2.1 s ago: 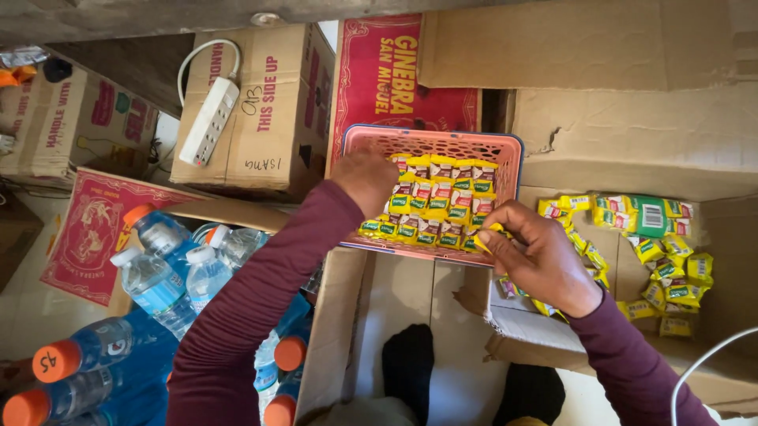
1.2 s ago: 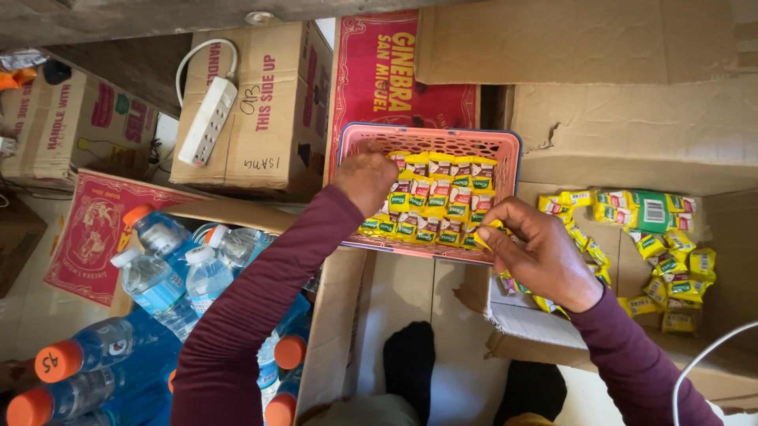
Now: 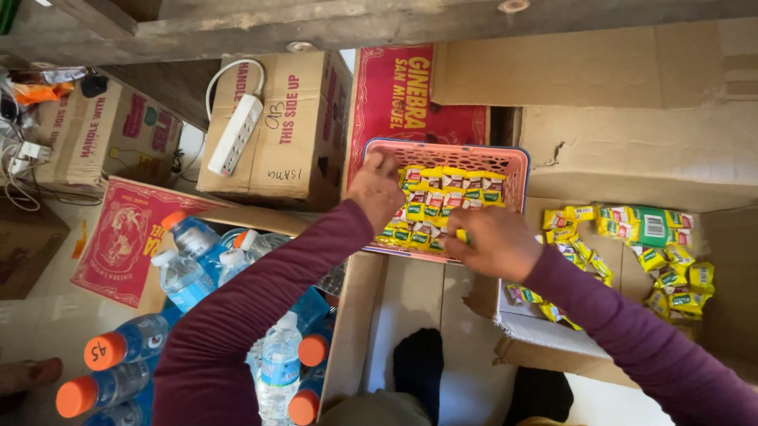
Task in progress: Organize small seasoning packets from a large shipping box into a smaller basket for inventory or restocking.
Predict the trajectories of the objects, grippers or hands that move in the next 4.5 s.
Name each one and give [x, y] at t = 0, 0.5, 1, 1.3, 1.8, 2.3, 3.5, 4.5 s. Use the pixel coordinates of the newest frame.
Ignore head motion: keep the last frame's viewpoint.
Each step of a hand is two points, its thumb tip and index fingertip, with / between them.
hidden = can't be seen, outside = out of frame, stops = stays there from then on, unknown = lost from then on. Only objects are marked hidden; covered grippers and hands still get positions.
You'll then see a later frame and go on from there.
left hand: [383, 201]/[382, 197] [391, 204]/[386, 204] [391, 206]/[388, 199] [390, 210]/[389, 200] [393, 214]/[394, 199] [394, 211]/[399, 202] [402, 202]/[402, 194] [390, 211]/[381, 198]
right hand: [442, 243]/[454, 234] [430, 234]/[446, 222] [425, 233]/[428, 203] [427, 233]/[426, 199] [429, 236]/[422, 202] [431, 235]/[421, 202] [431, 237]/[422, 205] [439, 234]/[405, 210]

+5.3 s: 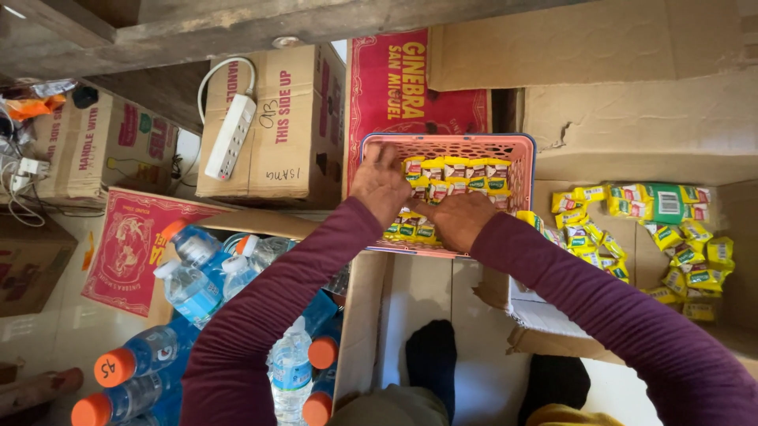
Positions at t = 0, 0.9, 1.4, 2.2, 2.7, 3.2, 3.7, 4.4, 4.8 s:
strip of yellow seasoning packets: hidden [440, 162] [507, 187] [493, 186] [490, 199] [510, 191] [489, 188] [495, 204] [531, 196]
left hand: [393, 195]/[391, 188] [400, 184]/[399, 179] [491, 161]/[488, 150] [476, 177]/[479, 171] [479, 196]/[479, 194] [485, 175]/[486, 181] [479, 190]/[493, 168] [485, 197]/[488, 185] [478, 215]/[472, 215]
right hand: [447, 225]/[406, 200] [440, 179]/[432, 145] [491, 120]/[489, 82] [495, 199]/[494, 190] [489, 217]/[492, 209] [517, 180]/[516, 182] [509, 188]/[499, 180] [504, 200]/[503, 200] [516, 173]/[517, 173]

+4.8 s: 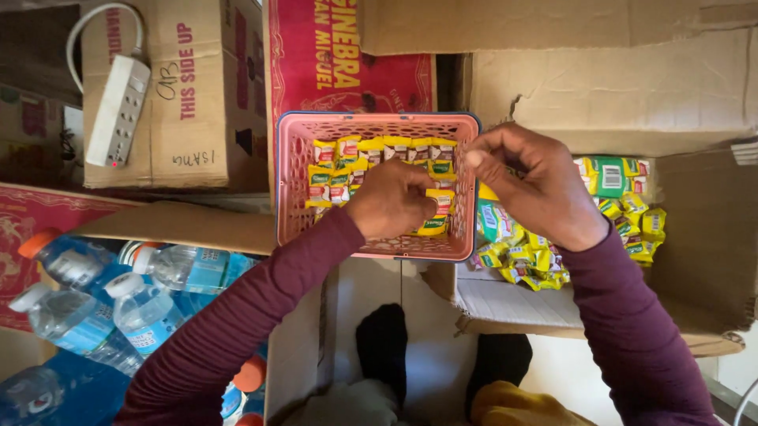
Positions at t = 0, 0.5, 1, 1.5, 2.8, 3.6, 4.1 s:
strip of yellow seasoning packets: [487, 191] [483, 188] [476, 152] [408, 177] [387, 238] [374, 214] [383, 212]
left hand: [431, 208]/[425, 206] [432, 210]/[432, 206] [466, 193]/[469, 154] [379, 168]/[384, 165] [382, 259]/[380, 242] [377, 225]/[372, 182] [369, 211]/[367, 194]
right hand: [470, 165]/[472, 164] [469, 159]/[464, 158] [494, 167]/[490, 122] [435, 198]/[422, 195] [403, 252]/[404, 242] [399, 224]/[391, 205] [410, 207]/[413, 213]

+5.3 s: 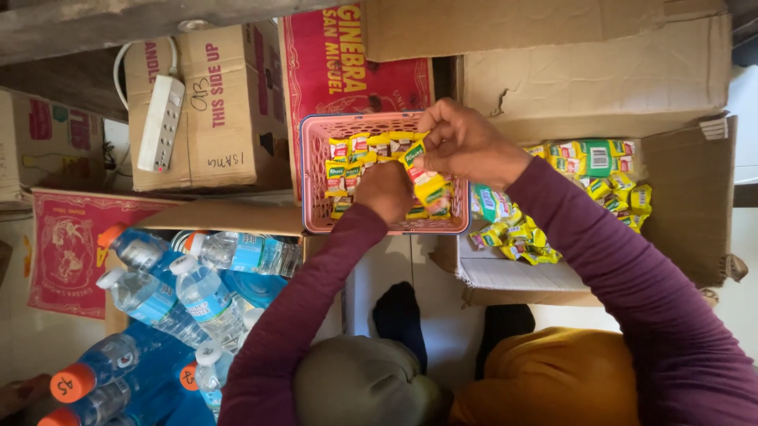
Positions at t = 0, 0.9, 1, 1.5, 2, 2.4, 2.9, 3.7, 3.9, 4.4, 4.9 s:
strip of yellow seasoning packets: [424, 175] [380, 191] [382, 194] [396, 202] [392, 191] [390, 191] [395, 194] [386, 185] [389, 185] [402, 181] [400, 162]
left hand: [409, 190]/[406, 188] [369, 183]/[364, 175] [369, 184]/[359, 176] [389, 203]/[390, 196] [378, 185]/[380, 185] [386, 197]/[388, 189] [389, 207]/[394, 203] [389, 202]/[375, 171] [383, 196]/[373, 158] [389, 198]/[392, 187] [395, 198]/[393, 193]
right hand: [420, 163]/[421, 131] [405, 179]/[397, 176] [401, 199]/[388, 173] [404, 201]/[412, 201] [396, 181]/[394, 186] [395, 184]/[397, 190] [402, 211]/[400, 197] [396, 193]/[396, 189] [399, 185]/[400, 186] [396, 184]/[399, 183] [394, 178]/[401, 165]

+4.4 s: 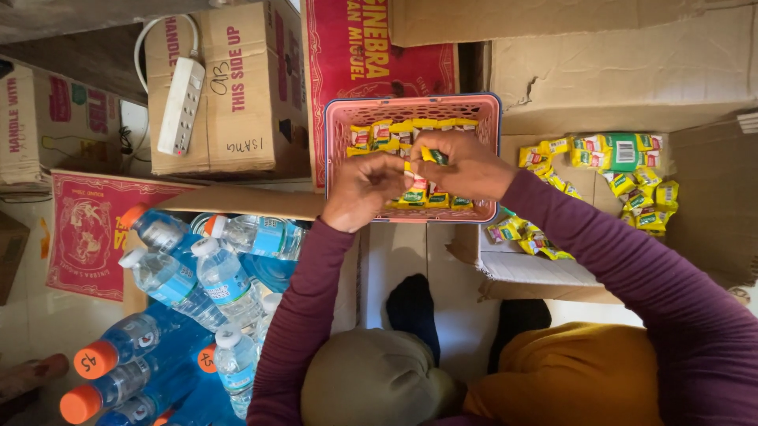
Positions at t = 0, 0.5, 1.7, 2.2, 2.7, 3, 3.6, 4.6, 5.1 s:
strip of yellow seasoning packets: [422, 166] [420, 146] [405, 144] [411, 163] [402, 179] [404, 183] [405, 188] hidden hidden
short strip of yellow seasoning packets: hidden hidden hidden hidden hidden hidden hidden [574, 198] [570, 177]
left hand: [408, 182]/[411, 171] [410, 185]/[409, 180] [388, 146]/[394, 138] [401, 158]/[402, 155] [397, 183]/[391, 177] [391, 187]/[392, 177] [394, 191]/[385, 181] [393, 177]/[383, 178] [394, 174]/[387, 174]
right hand: [416, 168]/[419, 167] [413, 162]/[420, 150] [419, 157]/[414, 149] [419, 148]/[417, 138] [422, 173]/[415, 167] [430, 189]/[422, 180] [426, 195]/[426, 191] [577, 198]/[585, 179] [576, 183]/[568, 172]

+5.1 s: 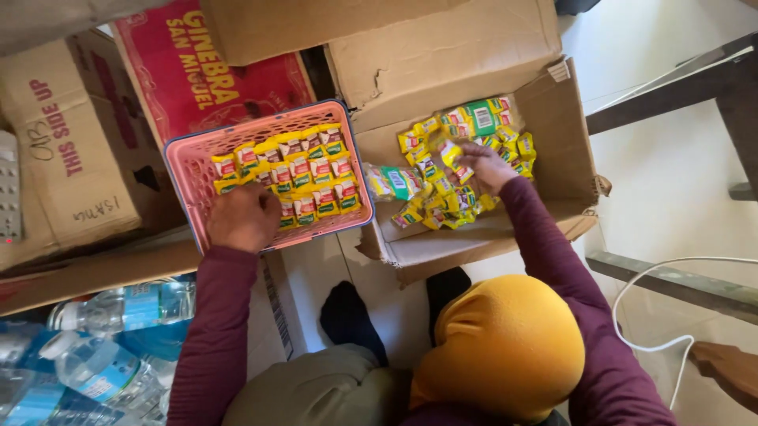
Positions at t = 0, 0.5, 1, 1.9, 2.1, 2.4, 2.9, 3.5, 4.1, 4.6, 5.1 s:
short strip of yellow seasoning packets: [449, 154] [372, 180] [292, 219] [269, 226] [279, 236] [279, 225] [273, 224] [301, 175] [298, 190] [278, 194] [268, 200]
left hand: [275, 200]/[270, 201] [279, 191]/[285, 169] [277, 229]/[277, 202] [261, 227]/[259, 231] [272, 232]/[271, 238] [275, 243]/[278, 225] [277, 236]/[279, 225] [250, 213]/[253, 205] [270, 217]/[277, 202] [238, 193]/[242, 173] [265, 215]/[252, 185]
right hand: [456, 158]/[446, 150] [394, 183]/[384, 185] [307, 221]/[295, 208] [270, 223]/[277, 220] [286, 231]/[295, 225] [301, 230]/[293, 215] [285, 231]/[286, 225] [307, 185]/[294, 182] [309, 200]/[283, 175] [301, 195]/[286, 179] [291, 195]/[271, 184]

